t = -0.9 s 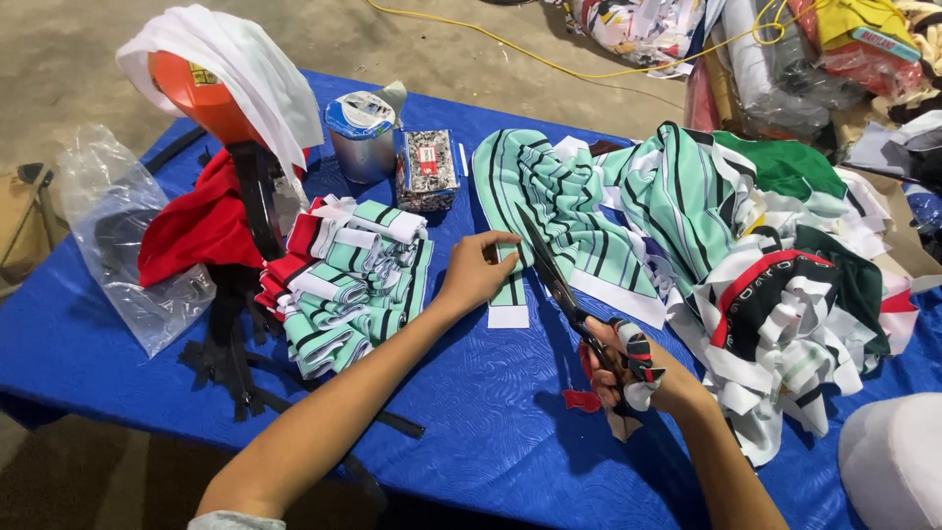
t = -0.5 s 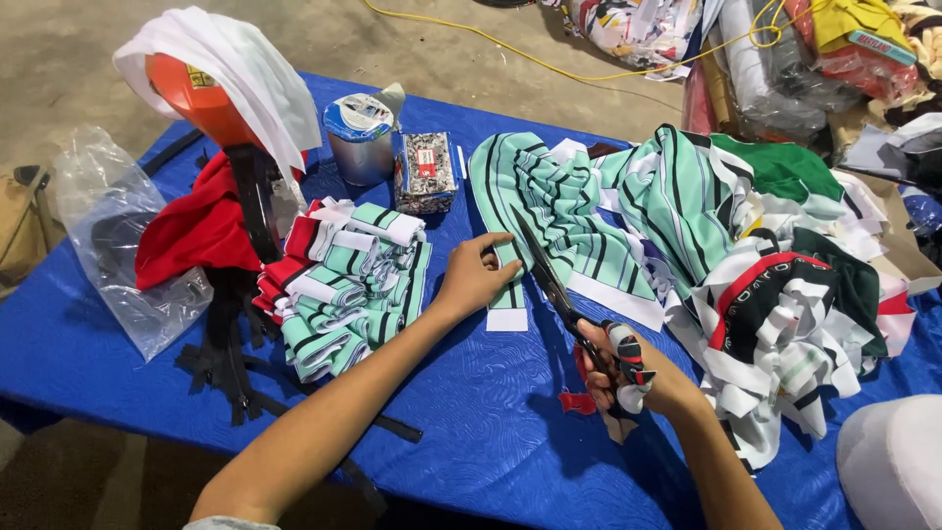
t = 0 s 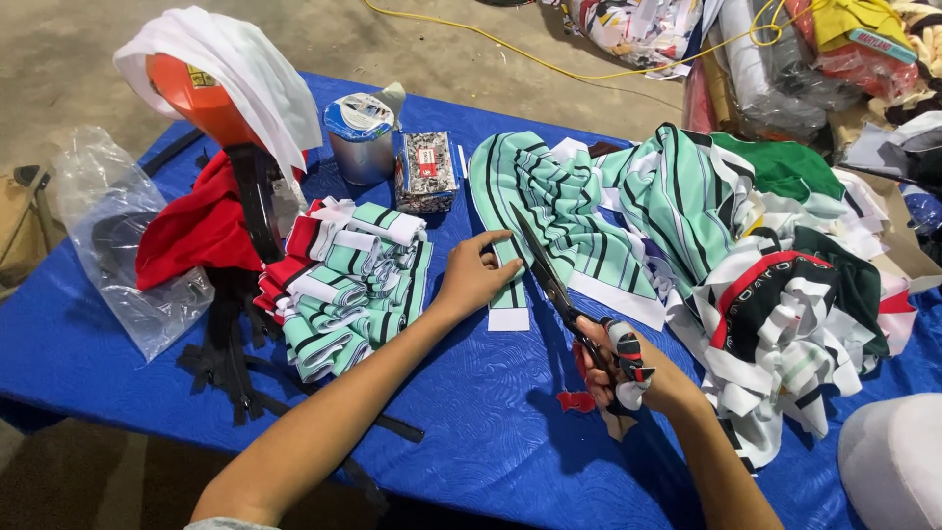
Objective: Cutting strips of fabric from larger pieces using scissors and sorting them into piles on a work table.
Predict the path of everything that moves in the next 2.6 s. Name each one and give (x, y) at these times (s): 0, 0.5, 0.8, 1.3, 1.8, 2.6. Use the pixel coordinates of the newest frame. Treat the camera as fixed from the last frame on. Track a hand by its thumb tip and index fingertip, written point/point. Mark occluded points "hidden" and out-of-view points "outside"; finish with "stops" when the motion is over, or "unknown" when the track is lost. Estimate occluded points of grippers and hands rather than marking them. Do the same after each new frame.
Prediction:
right hand: (560, 326)/(572, 374) (572, 324)/(578, 377) (564, 324)/(576, 373) (560, 324)/(576, 373) (558, 323)/(574, 369) (560, 311)/(580, 356)

